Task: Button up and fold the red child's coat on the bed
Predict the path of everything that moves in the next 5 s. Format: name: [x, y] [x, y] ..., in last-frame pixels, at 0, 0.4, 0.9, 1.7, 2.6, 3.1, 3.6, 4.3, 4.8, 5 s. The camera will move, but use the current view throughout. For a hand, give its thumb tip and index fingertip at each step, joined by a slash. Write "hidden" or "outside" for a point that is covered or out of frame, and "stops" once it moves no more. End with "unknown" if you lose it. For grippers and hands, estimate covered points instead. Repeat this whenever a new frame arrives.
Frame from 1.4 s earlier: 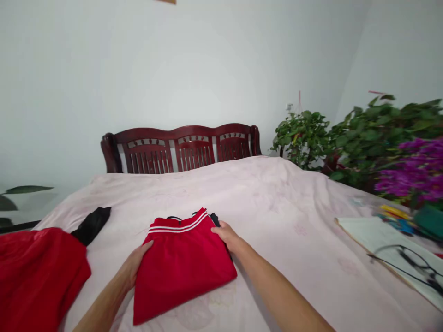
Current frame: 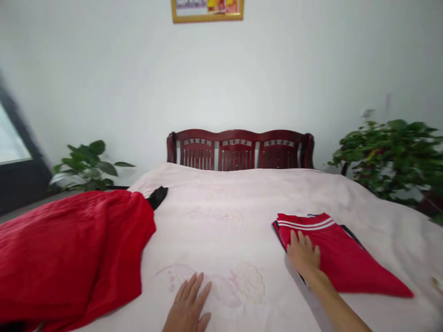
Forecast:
red child's coat: [76, 254] [76, 254] [69, 245] [75, 264] [168, 270] [169, 281] [193, 275] [196, 261] [198, 272] [194, 273]
left hand: [199, 310]/[211, 284] [103, 307]/[108, 277] [69, 258]/[77, 255] [140, 252]/[144, 253] unknown
right hand: [289, 243]/[291, 231] [245, 278]/[244, 262] [246, 276]/[244, 261] [243, 260]/[241, 253] [232, 215]/[230, 203] [228, 270]/[223, 248] [215, 233]/[217, 223] [211, 210]/[212, 206] unknown

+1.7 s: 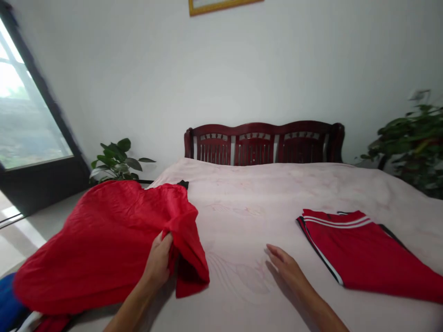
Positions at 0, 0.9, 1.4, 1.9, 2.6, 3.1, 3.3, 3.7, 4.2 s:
red child's coat: [121, 244] [195, 256] [196, 267] [218, 263] [219, 250] [220, 260] [217, 261] [226, 261] [220, 262]
right hand: [270, 253]/[266, 246] [260, 209]/[256, 197] [255, 261]/[248, 240] [242, 226]/[243, 217] [241, 203]/[240, 200] unknown

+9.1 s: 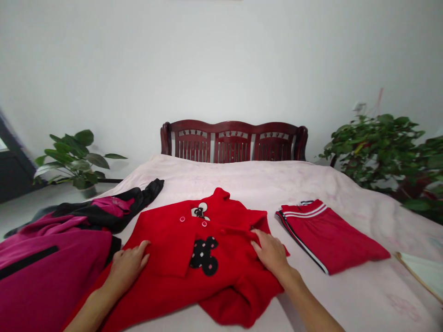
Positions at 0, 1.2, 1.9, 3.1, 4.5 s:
red child's coat: [194, 258] [193, 254] [196, 248] [208, 251] [200, 246]
left hand: [144, 253]/[147, 245] [240, 237]/[241, 232] [240, 224]/[241, 227] [232, 183]/[231, 186] [244, 226]/[245, 225]
right hand: [254, 240]/[251, 230] [251, 241]/[249, 235] [254, 235]/[251, 238] [248, 246]/[245, 245] [252, 229]/[248, 227]

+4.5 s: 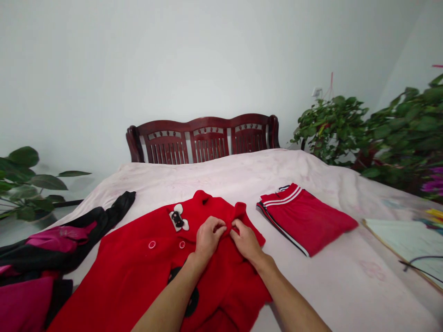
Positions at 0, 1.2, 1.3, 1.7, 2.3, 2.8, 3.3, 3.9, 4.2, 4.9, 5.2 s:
red child's coat: [170, 267] [172, 262] [172, 262] [172, 259] [174, 266] [164, 280] [167, 282] [166, 281] [165, 280] [166, 279] [168, 279]
left hand: [223, 227]/[224, 226] [223, 231]/[223, 232] [224, 231]/[222, 232] [222, 230]/[222, 230] [179, 232]/[182, 226] [118, 269]/[108, 282] [121, 289]/[138, 272] [147, 244]/[141, 223] [132, 224]/[145, 210] [178, 257]/[190, 256] [203, 249]/[200, 244]
right hand: [232, 229]/[228, 227] [231, 230]/[223, 225] [231, 231]/[223, 227] [231, 230]/[232, 230] [235, 217]/[235, 218] [194, 241]/[193, 229] [197, 205]/[199, 208] [198, 211]/[199, 212] [196, 221]/[196, 220] [198, 237]/[202, 239] [200, 233]/[200, 234]

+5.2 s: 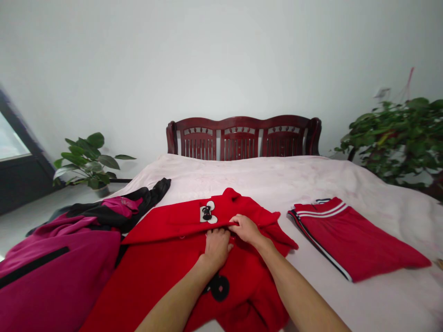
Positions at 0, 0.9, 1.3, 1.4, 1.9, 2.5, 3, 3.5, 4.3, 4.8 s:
left hand: [232, 243]/[229, 238] [223, 232]/[224, 233] [220, 231]/[221, 220] [221, 231]/[223, 221] [221, 236]/[224, 238] [222, 242]/[225, 237] [197, 247]/[202, 239] [203, 246]/[202, 245] [199, 241]/[200, 241] [198, 242]/[196, 241]
right hand: [230, 227]/[230, 228] [228, 234]/[229, 228] [230, 235]/[228, 230] [230, 233]/[227, 230] [229, 241]/[228, 240] [230, 237]/[227, 237] [213, 236]/[212, 234] [206, 234]/[206, 235] [202, 244]/[205, 240] [204, 243]/[205, 239]

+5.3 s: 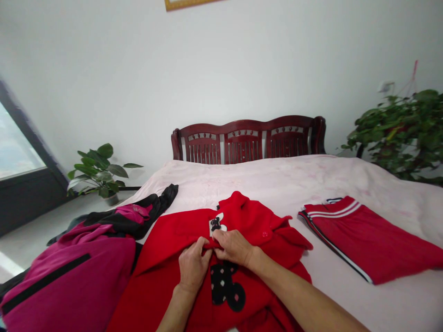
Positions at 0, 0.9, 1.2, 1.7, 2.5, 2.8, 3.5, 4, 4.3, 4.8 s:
red child's coat: [213, 267] [210, 269] [210, 269] [209, 270] [209, 269] [209, 270] [209, 272] [211, 271] [206, 264] [212, 255]
left hand: [208, 248]/[208, 247] [176, 256]/[187, 252] [187, 251]/[188, 242] [186, 257]/[185, 257] [183, 254]/[186, 253] [179, 256]/[183, 253] [159, 257]/[162, 249] [157, 233]/[150, 230] [149, 234]/[147, 224] [292, 221]/[281, 215]
right hand: [217, 247]/[216, 241] [203, 242]/[199, 237] [192, 240]/[191, 240] [191, 240]/[188, 241] [189, 255]/[188, 248] [189, 251]/[188, 246] [219, 235]/[210, 228] [288, 233]/[286, 229] unknown

